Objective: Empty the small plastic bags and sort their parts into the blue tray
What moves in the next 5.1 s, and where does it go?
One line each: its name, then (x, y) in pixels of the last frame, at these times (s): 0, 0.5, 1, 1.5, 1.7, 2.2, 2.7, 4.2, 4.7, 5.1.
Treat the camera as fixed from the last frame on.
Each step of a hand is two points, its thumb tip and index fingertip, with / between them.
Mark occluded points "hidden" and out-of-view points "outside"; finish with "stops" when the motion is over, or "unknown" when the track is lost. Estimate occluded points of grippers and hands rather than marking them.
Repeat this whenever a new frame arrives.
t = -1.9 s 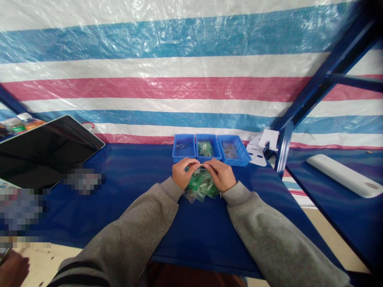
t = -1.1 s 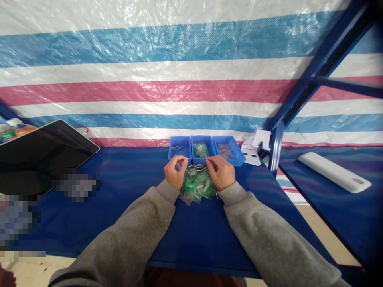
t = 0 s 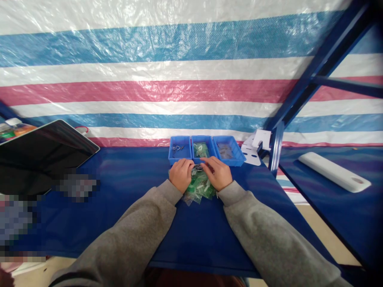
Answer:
right hand: (203, 166)/(200, 161) (205, 166)/(202, 167) (203, 167)/(200, 168) (205, 166)/(201, 164) (204, 166)/(201, 165) (204, 167)/(200, 165) (202, 168)/(200, 168) (199, 173)/(196, 170) (205, 167)/(201, 166) (203, 167)/(201, 169)

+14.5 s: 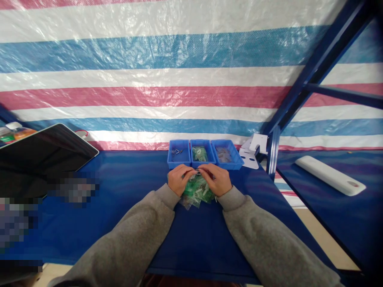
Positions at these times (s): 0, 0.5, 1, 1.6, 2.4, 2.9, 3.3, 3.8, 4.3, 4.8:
left hand: (195, 172)/(195, 173) (192, 169)/(191, 169) (190, 169)/(196, 165) (194, 170)/(194, 171) (183, 168)/(189, 167) (190, 170)/(195, 168) (195, 172)/(198, 168) (195, 172)/(196, 172) (190, 169)/(190, 172) (194, 171)/(194, 168)
right hand: (201, 172)/(197, 169) (200, 172)/(198, 174) (203, 169)/(201, 171) (201, 171)/(198, 172) (200, 171)/(199, 172) (201, 170)/(200, 170) (203, 169)/(203, 168) (201, 170)/(201, 173) (202, 168)/(202, 177) (202, 170)/(199, 167)

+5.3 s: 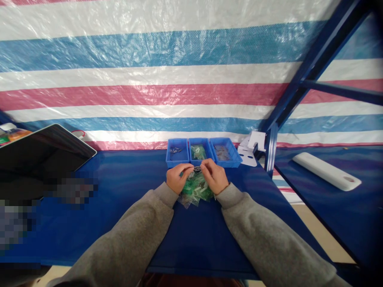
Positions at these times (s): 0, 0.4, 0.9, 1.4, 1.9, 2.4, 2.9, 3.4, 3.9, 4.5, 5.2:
left hand: (193, 169)/(194, 169) (190, 167)/(189, 176) (190, 168)/(191, 170) (191, 169)/(192, 172) (190, 169)/(190, 175) (192, 170)/(195, 166) (189, 167)/(192, 162) (194, 171)/(195, 169) (191, 169)/(191, 172) (191, 168)/(194, 164) (168, 137)/(171, 132)
right hand: (203, 167)/(201, 169) (199, 170)/(198, 172) (200, 168)/(203, 176) (200, 169)/(203, 178) (200, 169)/(202, 177) (200, 169)/(202, 177) (200, 170)/(197, 168) (201, 169)/(199, 173) (201, 169)/(198, 164) stops

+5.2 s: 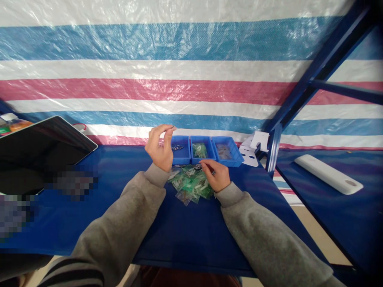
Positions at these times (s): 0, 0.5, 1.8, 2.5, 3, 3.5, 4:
left hand: (170, 133)/(173, 128) (187, 163)/(189, 163) (190, 164)/(194, 164) (190, 164)/(193, 160) (195, 169)/(195, 169) (192, 166)/(192, 171) (191, 165)/(191, 169)
right hand: (204, 166)/(199, 163) (202, 168)/(199, 167) (198, 167)/(199, 168) (201, 165)/(198, 163) (200, 166)/(199, 173) (201, 167)/(197, 168) (200, 167)/(198, 168)

